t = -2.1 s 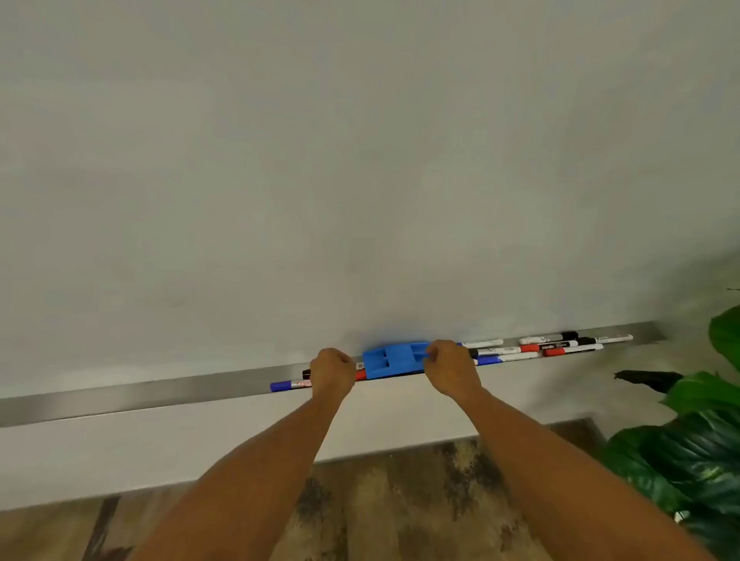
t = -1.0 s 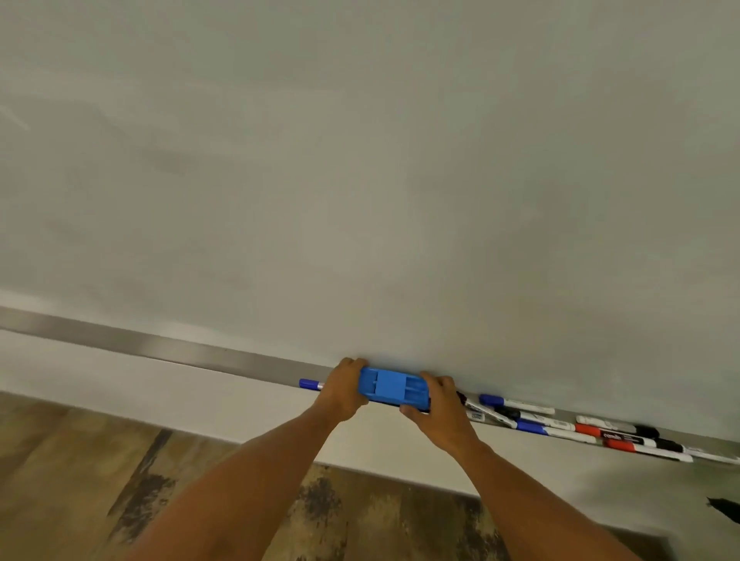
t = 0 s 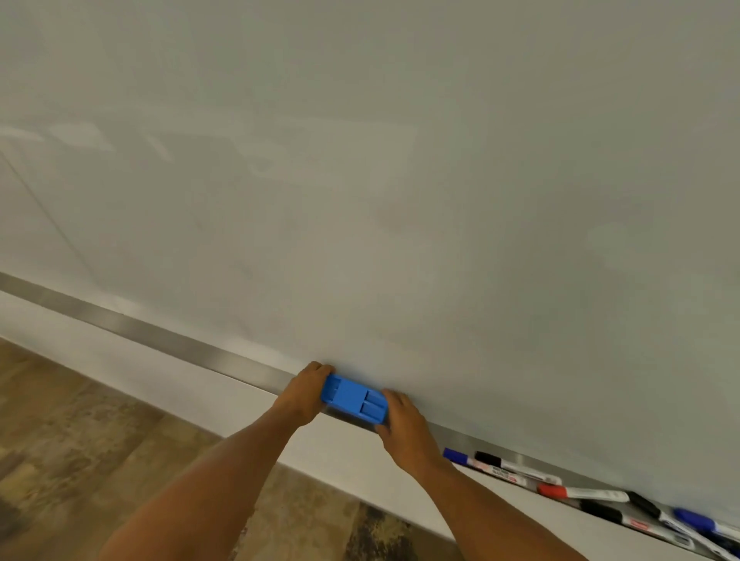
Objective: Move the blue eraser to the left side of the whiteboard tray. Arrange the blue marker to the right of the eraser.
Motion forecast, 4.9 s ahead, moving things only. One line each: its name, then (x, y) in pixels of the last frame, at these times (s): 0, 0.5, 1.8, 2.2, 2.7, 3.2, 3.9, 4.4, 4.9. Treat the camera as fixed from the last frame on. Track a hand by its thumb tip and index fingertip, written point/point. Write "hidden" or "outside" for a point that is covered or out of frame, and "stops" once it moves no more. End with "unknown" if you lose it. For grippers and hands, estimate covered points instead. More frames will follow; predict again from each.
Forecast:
blue eraser: (355, 399) (295, 387) (282, 383) stops
blue-capped marker: (486, 468) (486, 468) (486, 468) (504, 470) (498, 467) (551, 479) (590, 490) (583, 485) (591, 485)
blue-capped marker: (711, 526) (711, 526) (711, 526) (711, 526) (711, 526) (711, 526) (690, 526) (648, 516) (723, 545)
black-capped marker: (518, 468) (518, 468) (518, 468) (518, 468) (518, 468) (530, 465) (591, 492) (582, 489) (585, 487)
red-capped marker: (583, 494) (583, 494) (583, 494) (583, 494) (583, 494) (583, 494) (600, 494) (592, 493) (591, 489)
left hand: (325, 399)/(331, 369) (263, 388)/(273, 357) (362, 421)/(372, 404) (481, 460)/(478, 448) (475, 477)/(477, 459) (516, 468)/(517, 456) (570, 492)/(559, 474) (566, 491)/(555, 472) (565, 486)/(557, 472)
right hand: (376, 421)/(381, 389) (322, 412)/(332, 381) (421, 436)/(413, 413) (542, 474)/(529, 462) (606, 502)/(607, 493) (670, 525)/(671, 515) (723, 552)/(712, 519) (673, 536)/(666, 507) outside

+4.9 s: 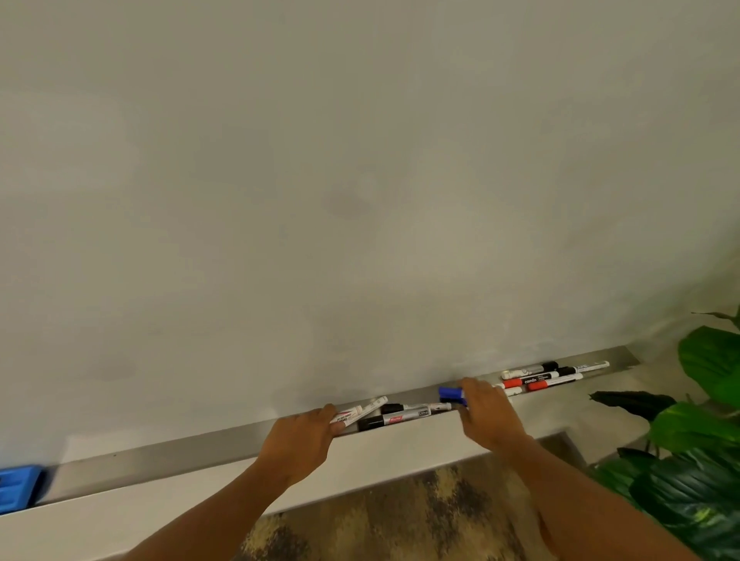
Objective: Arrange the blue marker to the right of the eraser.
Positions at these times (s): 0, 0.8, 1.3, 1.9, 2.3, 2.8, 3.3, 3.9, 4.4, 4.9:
blue-capped marker: (345, 415) (333, 409) (268, 426) (154, 467) (142, 475) (134, 477) (138, 475) (140, 475) (142, 475) (127, 478)
blue-capped marker: (456, 394) (456, 397) (346, 391) (173, 431) (143, 446) (135, 451) (137, 448) (131, 453) (137, 454) (131, 456)
blue-capped marker: (509, 392) (459, 404) (353, 400) (183, 436) (152, 451) (135, 464) (139, 463) (137, 464) (140, 465) (128, 467)
black-capped marker: (358, 412) (333, 418) (312, 426) stops
red-capped marker: (361, 412) (353, 417) (334, 422) stops
left hand: (338, 422)/(334, 412) (332, 420)/(325, 409) (243, 440)/(268, 409) (130, 474)/(149, 462) (107, 483)/(111, 484) (83, 473)/(93, 466) (79, 470)/(89, 462) (73, 484)/(83, 458) (83, 474)/(98, 457) (185, 448)/(193, 434)
right hand: (462, 407)/(457, 393) (471, 406)/(461, 389) (371, 414)/(346, 387) (176, 438)/(167, 427) (144, 461)/(139, 447) (124, 471)/(124, 457) (128, 490)/(116, 450) (115, 481)/(115, 451) (141, 490)/(131, 472) (221, 454)/(218, 446)

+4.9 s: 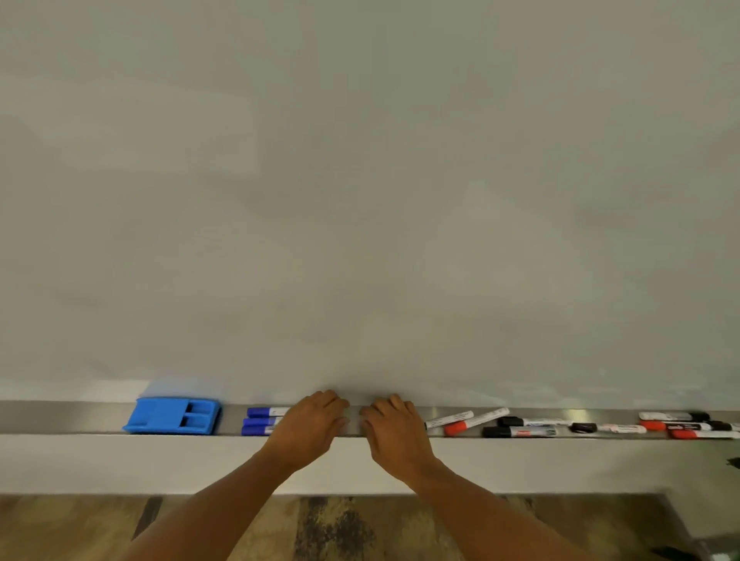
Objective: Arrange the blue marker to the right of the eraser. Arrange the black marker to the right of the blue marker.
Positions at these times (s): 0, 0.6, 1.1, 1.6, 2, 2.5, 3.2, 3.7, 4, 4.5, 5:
black-capped marker: (445, 420) (446, 420) (447, 412) (441, 408) (439, 405) (434, 407) (399, 415) (383, 431) (376, 431) (374, 431) (369, 429)
black-capped marker: (520, 431) (520, 431) (523, 433) (507, 433) (523, 417) (522, 420) (458, 408) (399, 411) (390, 410) (362, 413) (369, 420)
black-capped marker: (534, 422) (534, 422) (502, 422) (498, 416) (501, 407) (502, 417) (439, 403) (382, 407) (374, 405) stops
left hand: (343, 415)/(346, 404) (427, 424)/(433, 415) (424, 429)/(435, 414) (436, 413)/(428, 417) (430, 420)/(433, 411) (428, 417)/(429, 410) (384, 428)/(400, 397) (367, 434)/(385, 413) (355, 413)/(364, 407) (357, 410)/(361, 413) (354, 418)/(354, 418)
right hand: (367, 429)/(363, 420) (509, 441)/(498, 420) (534, 450)/(526, 427) (507, 443)/(509, 426) (530, 423)/(527, 415) (535, 432)/(531, 419) (472, 424)/(465, 405) (420, 426)/(404, 399) (408, 424)/(395, 405) (393, 421)/(383, 408) (386, 418)/(384, 401)

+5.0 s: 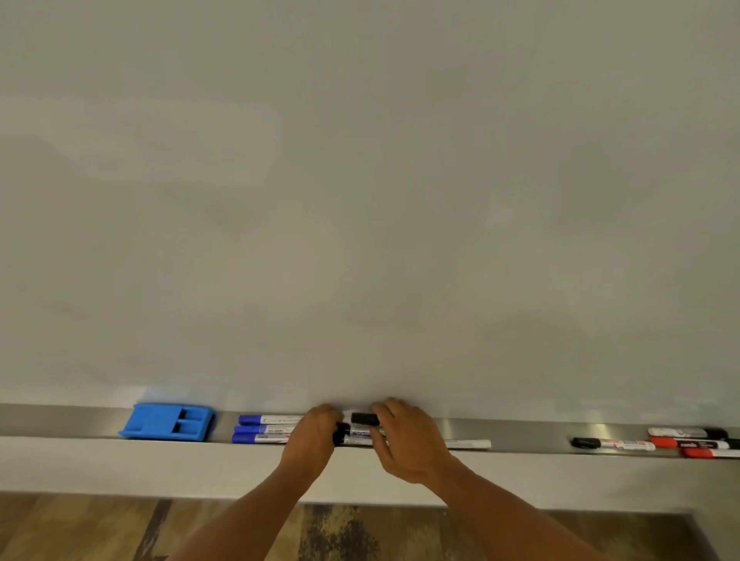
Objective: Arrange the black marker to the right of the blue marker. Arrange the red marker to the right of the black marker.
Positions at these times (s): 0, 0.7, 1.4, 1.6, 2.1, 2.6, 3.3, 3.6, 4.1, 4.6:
red-capped marker: (465, 444) (465, 444) (465, 444) (486, 446) (530, 452) (626, 439) (663, 440) (654, 436) (656, 438) (647, 437)
red-capped marker with black label: (688, 443) (688, 443) (688, 443) (688, 443) (688, 443) (689, 445) (653, 448) (648, 433) (675, 444) (654, 432)
red-capped marker with black label: (712, 453) (712, 453) (712, 453) (712, 453) (712, 453) (712, 453) (712, 453) (712, 453) (662, 454) (629, 438)
left hand: (342, 427)/(342, 428) (342, 425)/(341, 420) (415, 428)/(417, 414) (461, 452)/(457, 423) (490, 449)/(490, 442) (562, 442)/(565, 430) (586, 443)/(593, 430) (580, 443)/(587, 429) (587, 444)/(593, 429) (588, 440)/(586, 429)
right hand: (371, 429)/(372, 411) (380, 464)/(372, 443) (439, 438)/(437, 431) (501, 445)/(493, 441) (615, 454)/(610, 439) (668, 460)/(674, 442) (694, 458)/(679, 431) (700, 446)/(681, 426) (722, 469)/(709, 442) (684, 450)/(669, 427)

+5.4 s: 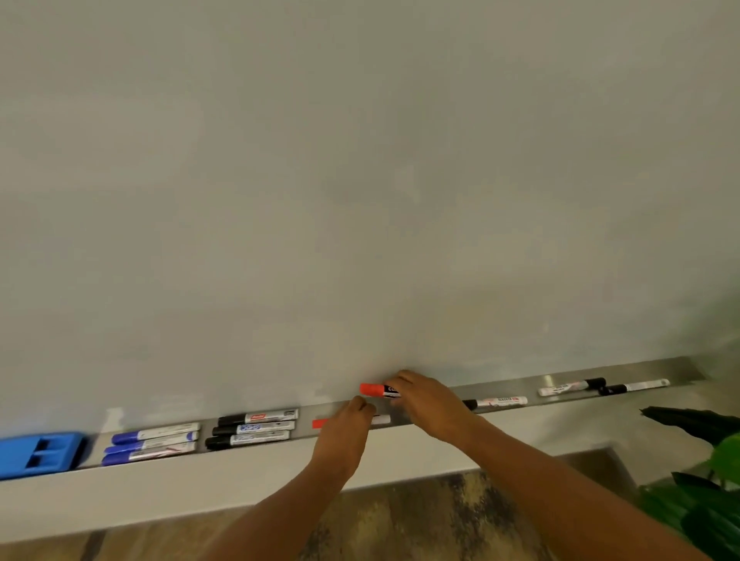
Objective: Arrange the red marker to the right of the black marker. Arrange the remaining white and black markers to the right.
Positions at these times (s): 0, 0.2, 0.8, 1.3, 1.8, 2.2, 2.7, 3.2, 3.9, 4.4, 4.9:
red-capped marker: (351, 421) (342, 425) (322, 428) (322, 428) (322, 428) (322, 428) (327, 429) (343, 427) (351, 425) stops
red-capped marker with black label: (379, 390) (356, 389) (336, 398) (326, 407) (325, 417) (327, 406) (330, 409) (341, 410) stops
red-capped marker with black label: (385, 393) (364, 393) (342, 403) (331, 419) (328, 421) (333, 418) (334, 420) (346, 419) stops
black-capped white marker: (495, 403) (495, 403) (495, 403) (495, 403) (495, 403) (495, 403) (495, 403) (495, 403) (495, 403) (508, 402) (513, 403)
left hand: (359, 429)/(373, 407) (351, 429)/(366, 406) (322, 409)/(317, 411) (310, 415)/(319, 415) (311, 421)/(315, 394) (317, 406)/(321, 403) (317, 418)/(322, 405) (337, 414)/(336, 402) (466, 407)/(465, 388) (493, 415)/(493, 398) (492, 409)/(496, 399)
right hand: (402, 408)/(386, 382) (377, 413)/(363, 383) (354, 410)/(342, 391) (339, 419)/(332, 399) (346, 431)/(335, 400) (347, 442)/(338, 408) (353, 432)/(343, 415) (364, 435)/(352, 418) (495, 386)/(486, 373) (538, 392)/(535, 375) (569, 400)/(562, 370)

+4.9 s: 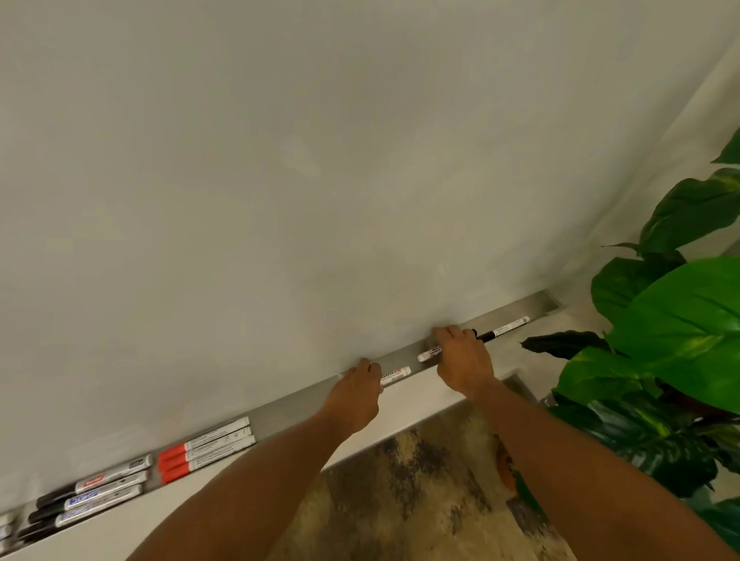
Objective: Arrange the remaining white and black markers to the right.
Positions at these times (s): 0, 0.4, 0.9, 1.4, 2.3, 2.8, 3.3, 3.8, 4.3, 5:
black-capped white marker: (392, 377) (412, 371) (392, 340) (397, 341) (390, 354) (355, 386) (321, 395) (308, 399) stops
black-capped white marker: (441, 349) (432, 352) (423, 328) (416, 340) (401, 352) (369, 389) (350, 397) (330, 405) stops
black-capped white marker: (504, 329) (504, 329) (504, 329) (504, 329) (477, 342) (408, 364) (321, 374) (314, 377) (322, 382) (314, 378)
left hand: (372, 390)/(376, 377) (419, 377)/(394, 379) (395, 345)/(381, 349) (399, 363)/(389, 350) (385, 370)/(388, 353) (356, 396)/(348, 390) (316, 406)/(315, 385) (294, 415)/(301, 389) (298, 416)/(298, 389) (294, 412)/(304, 400)
right hand: (444, 360)/(436, 331) (440, 352)/(427, 341) (418, 333)/(422, 324) (411, 336)/(413, 338) (492, 344)/(479, 329) (424, 371)/(407, 355) (325, 385)/(317, 363) (315, 385)/(311, 366) (336, 393)/(320, 370) (341, 409)/(318, 372)

